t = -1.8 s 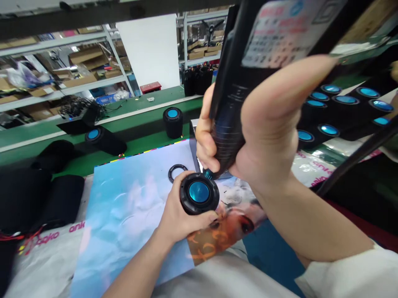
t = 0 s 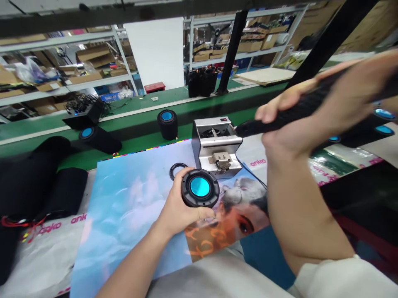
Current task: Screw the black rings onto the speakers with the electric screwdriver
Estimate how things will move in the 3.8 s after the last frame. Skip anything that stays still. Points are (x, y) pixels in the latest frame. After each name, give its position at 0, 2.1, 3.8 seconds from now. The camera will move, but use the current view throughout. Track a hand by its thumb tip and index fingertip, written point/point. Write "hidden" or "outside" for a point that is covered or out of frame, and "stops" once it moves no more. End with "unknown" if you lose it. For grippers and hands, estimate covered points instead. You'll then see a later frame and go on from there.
black electric screwdriver: (311, 103) hidden (224, 89)

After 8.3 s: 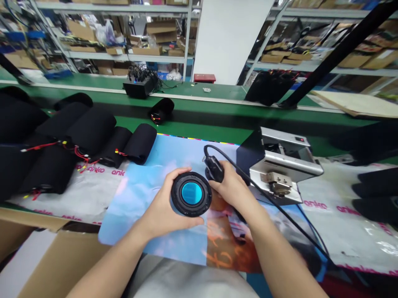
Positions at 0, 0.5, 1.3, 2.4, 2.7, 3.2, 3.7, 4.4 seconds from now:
black electric screwdriver: (225, 184) (236, 184) (233, 203) (246, 199) (205, 189) (225, 194) (225, 194) (217, 192)
black speaker with blue cone: (191, 195) (192, 194) (182, 194) (187, 194) (183, 195) (188, 195) stops
black plastic ring: (213, 173) (216, 165) (210, 199) (216, 193) (186, 190) (187, 194) stops
left hand: (206, 222)/(187, 170) (207, 223)/(190, 172) (201, 225)/(170, 162) (200, 223)/(186, 170) (202, 228)/(186, 171) (202, 231)/(186, 171) stops
right hand: (211, 180)/(216, 164) (211, 174)/(221, 164) (218, 210)/(225, 196) (214, 207)/(226, 175) (189, 212)/(190, 173) (192, 208)/(203, 178) (194, 208)/(208, 178) (198, 210)/(207, 189)

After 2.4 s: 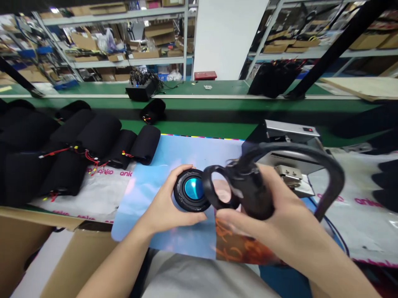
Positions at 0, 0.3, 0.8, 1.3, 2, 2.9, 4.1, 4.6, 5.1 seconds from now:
black electric screwdriver: (252, 192) (210, 185) (230, 189) (230, 189) (223, 187) outside outside hidden hidden
black speaker with blue cone: (192, 190) (189, 191) (193, 191) (194, 192) (192, 193) (243, 193) (263, 195) stops
black plastic ring: (221, 188) (191, 186) (193, 190) (193, 192) (192, 192) (245, 192) (266, 195) stops
left hand: (207, 218)/(191, 167) (209, 222)/(190, 168) (209, 225)/(191, 168) (209, 228)/(192, 167) (209, 227)/(193, 169) (264, 220)/(243, 171) (287, 228)/(264, 173) (288, 227)/(263, 173) (291, 230)/(264, 172)
right hand: (220, 201)/(231, 170) (196, 208)/(194, 170) (198, 204)/(208, 174) (201, 203)/(213, 174) (205, 206)/(212, 185) unknown

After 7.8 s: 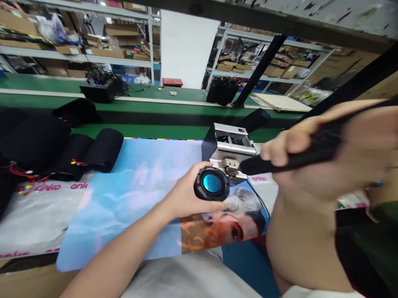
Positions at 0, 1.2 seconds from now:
black electric screwdriver: (314, 147) (290, 107)

